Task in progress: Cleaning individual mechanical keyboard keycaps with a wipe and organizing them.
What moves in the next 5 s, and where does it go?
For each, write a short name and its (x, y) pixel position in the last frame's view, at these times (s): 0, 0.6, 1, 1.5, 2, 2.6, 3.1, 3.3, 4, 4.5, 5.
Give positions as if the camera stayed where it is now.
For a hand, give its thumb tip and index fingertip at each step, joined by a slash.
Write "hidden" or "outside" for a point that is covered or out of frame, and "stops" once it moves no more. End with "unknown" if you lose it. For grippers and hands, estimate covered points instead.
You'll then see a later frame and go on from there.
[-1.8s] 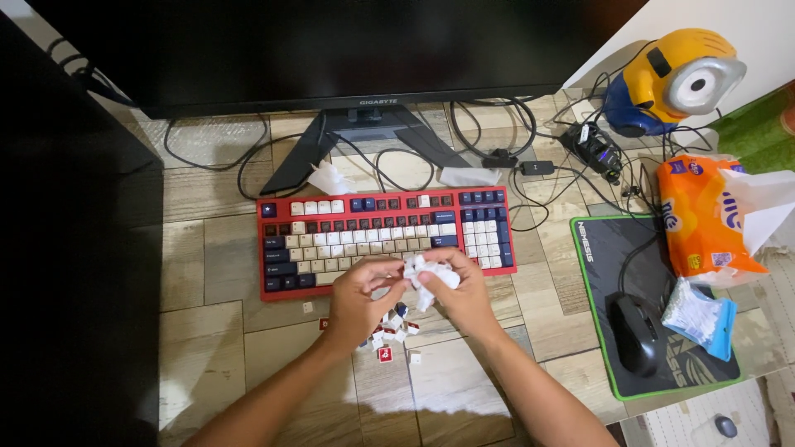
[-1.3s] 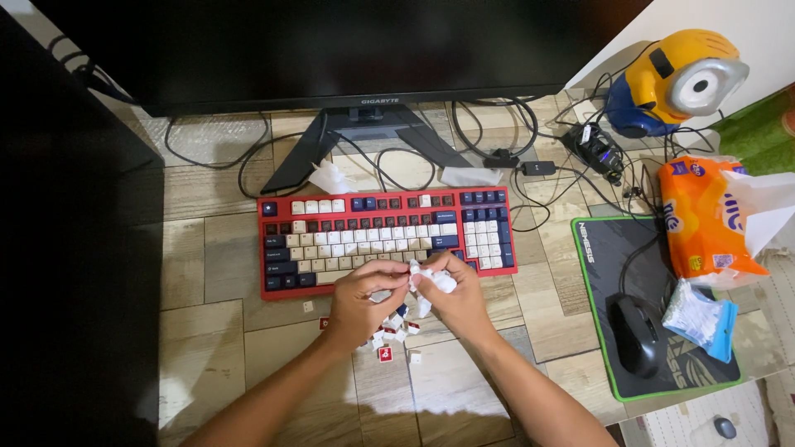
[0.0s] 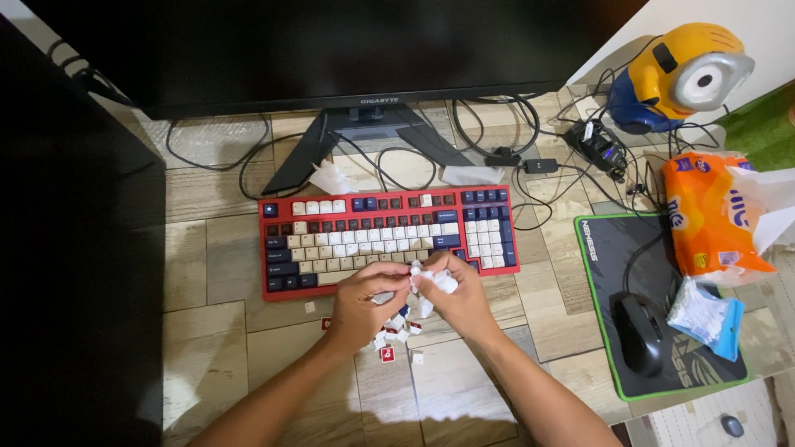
crumpled white wipe: (434, 286) (449, 268) (431, 289) (435, 289) (440, 283) (429, 287) (433, 297) (441, 292) (444, 287) (473, 224) (474, 208)
white keycap: (412, 274) (411, 274) (406, 275) (408, 275) (400, 266) (407, 272) (404, 274) (408, 275) (418, 278) (448, 213) (453, 197)
left hand: (409, 293)/(408, 285) (406, 281)/(405, 259) (398, 272)/(410, 263) (402, 275)/(413, 267) (393, 272)/(398, 259) (403, 277)/(409, 264) (400, 278)/(400, 268) (399, 279)/(402, 265) (410, 289)/(414, 272) (443, 222)/(445, 209) (448, 204)/(448, 194)
right hand: (417, 280)/(425, 280) (439, 258)/(439, 251) (417, 288)/(418, 271) (418, 284)/(419, 273) (426, 278)/(432, 268) (420, 287)/(420, 273) (418, 295)/(424, 287) (419, 294)/(424, 271) (424, 289)/(425, 270) (452, 225)/(456, 209) (457, 208)/(458, 195)

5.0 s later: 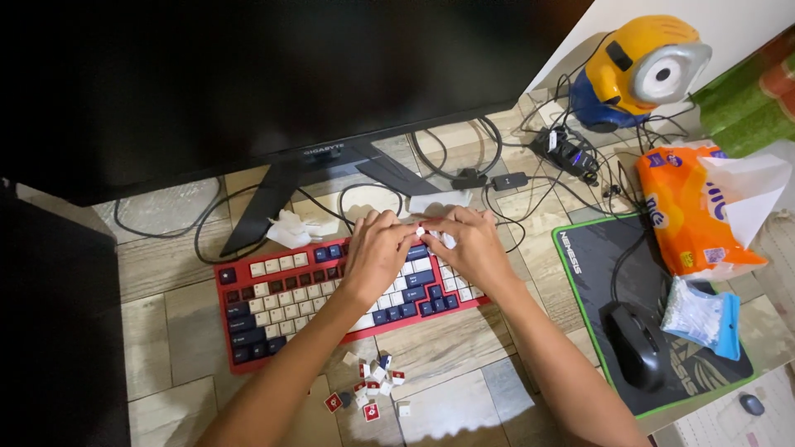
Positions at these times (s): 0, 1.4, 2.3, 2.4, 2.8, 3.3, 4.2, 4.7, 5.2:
crumpled white wipe: (445, 240) (440, 240) hidden hidden hidden (408, 355) (421, 348) (421, 345) (416, 356)
navy blue keycap: (384, 360) (384, 360) (384, 360) (384, 360) (384, 360) hidden hidden (384, 354) (384, 343)
white keycap: hidden hidden hidden hidden (374, 365) (373, 344) hidden hidden hidden
left hand: (416, 238)/(415, 227) (409, 237)/(410, 236) (371, 446)/(358, 399) (368, 437)/(354, 397) (365, 390)/(352, 366) (369, 356)/(371, 336) (375, 364)/(370, 358) (377, 358)/(380, 334) (376, 353)/(378, 336)
right hand: (426, 242)/(426, 227) (425, 240)/(422, 232) (405, 429)/(389, 370) (397, 415)/(387, 365) (380, 383)/(375, 354) (377, 359)/(376, 337) (401, 353)/(397, 337) (393, 354)/(389, 353) (394, 332)/(390, 341)

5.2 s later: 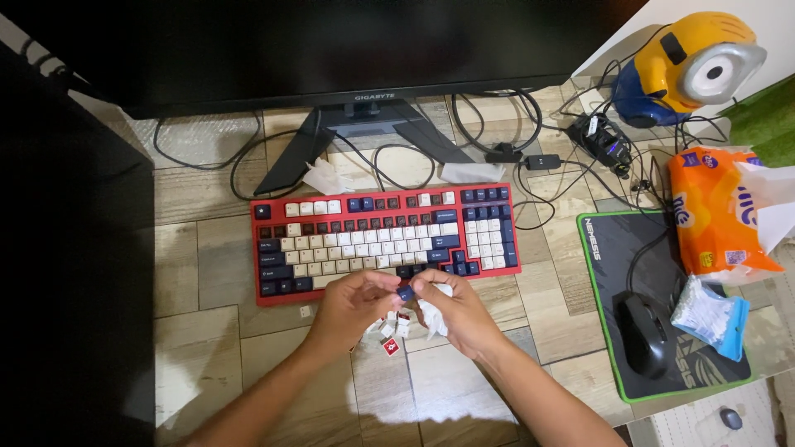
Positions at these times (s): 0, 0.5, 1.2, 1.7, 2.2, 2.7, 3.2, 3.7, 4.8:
crumpled white wipe: (435, 308) (432, 305) (431, 306) (426, 314) (429, 308) (425, 311) (426, 309) (420, 318) (434, 298)
right hand: (417, 284)/(411, 292) (417, 285)/(412, 289) (406, 305)/(410, 295) (403, 312)/(405, 300) (407, 305)/(409, 295) (401, 312)/(402, 301) (402, 307)/(405, 298) (396, 315)/(398, 306) (414, 294)/(422, 288)

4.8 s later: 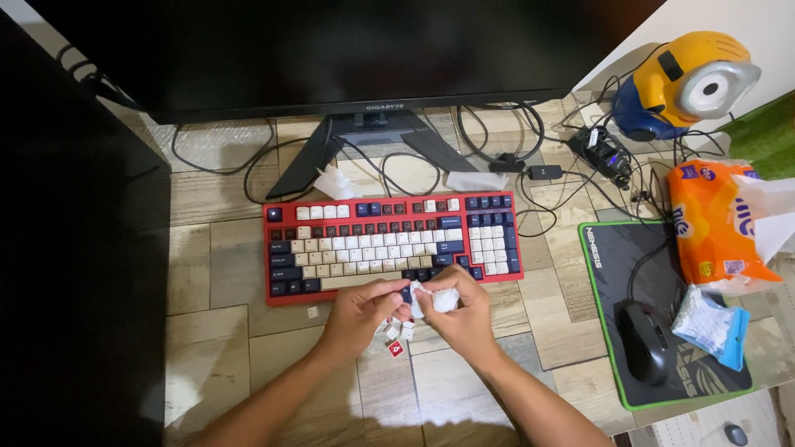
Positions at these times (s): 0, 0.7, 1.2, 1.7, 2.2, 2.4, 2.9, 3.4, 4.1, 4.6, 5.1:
crumpled white wipe: (437, 299) (432, 299) (432, 301) (430, 318) (433, 317) (429, 325) (435, 309) (435, 309) (430, 316) (443, 297) (434, 297)
left hand: (398, 298)/(411, 284) (397, 299)/(403, 272) (398, 301)/(405, 285) (396, 299)/(405, 283) (398, 302)/(408, 287) (396, 300)/(403, 281) (398, 305)/(403, 289) (398, 306)/(404, 290) (395, 300)/(398, 279) (395, 298)/(398, 273) (395, 295)/(396, 263)
right hand: (418, 296)/(425, 290) (422, 296)/(428, 286) (420, 298)/(422, 287) (409, 310)/(407, 298) (411, 309)/(409, 294) (406, 321)/(402, 307) (413, 307)/(415, 296) (412, 302)/(415, 293) (405, 313)/(408, 301) (429, 296)/(425, 275) (407, 296)/(407, 274)

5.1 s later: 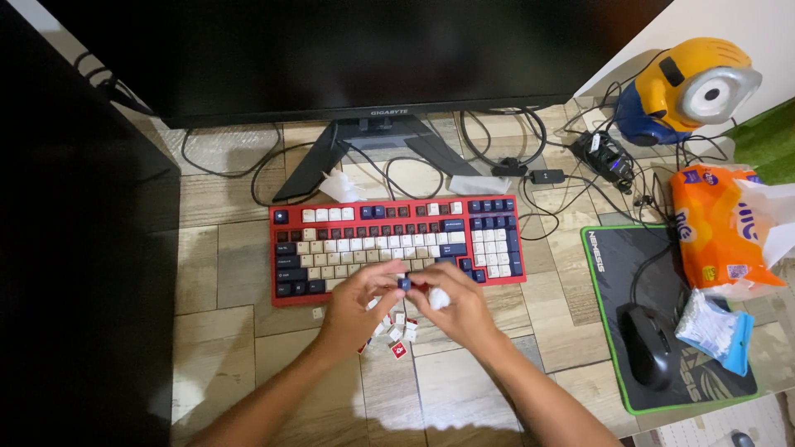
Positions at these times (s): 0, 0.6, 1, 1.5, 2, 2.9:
crumpled white wipe: (437, 298) (426, 222) (419, 220) (421, 220) (418, 222) (433, 273)
navy blue keycap: (404, 283) (397, 212) (394, 208) stops
left hand: (399, 295)/(399, 264) (393, 222)/(389, 204) (389, 217)/(387, 202) (390, 218)/(389, 204) (389, 219)/(387, 214) (366, 350)/(359, 334)
right hand: (410, 297)/(411, 275) (404, 223)/(406, 204) (401, 220)/(399, 203) (401, 220)/(400, 207) (402, 219)/(402, 210) (425, 274)/(429, 258)

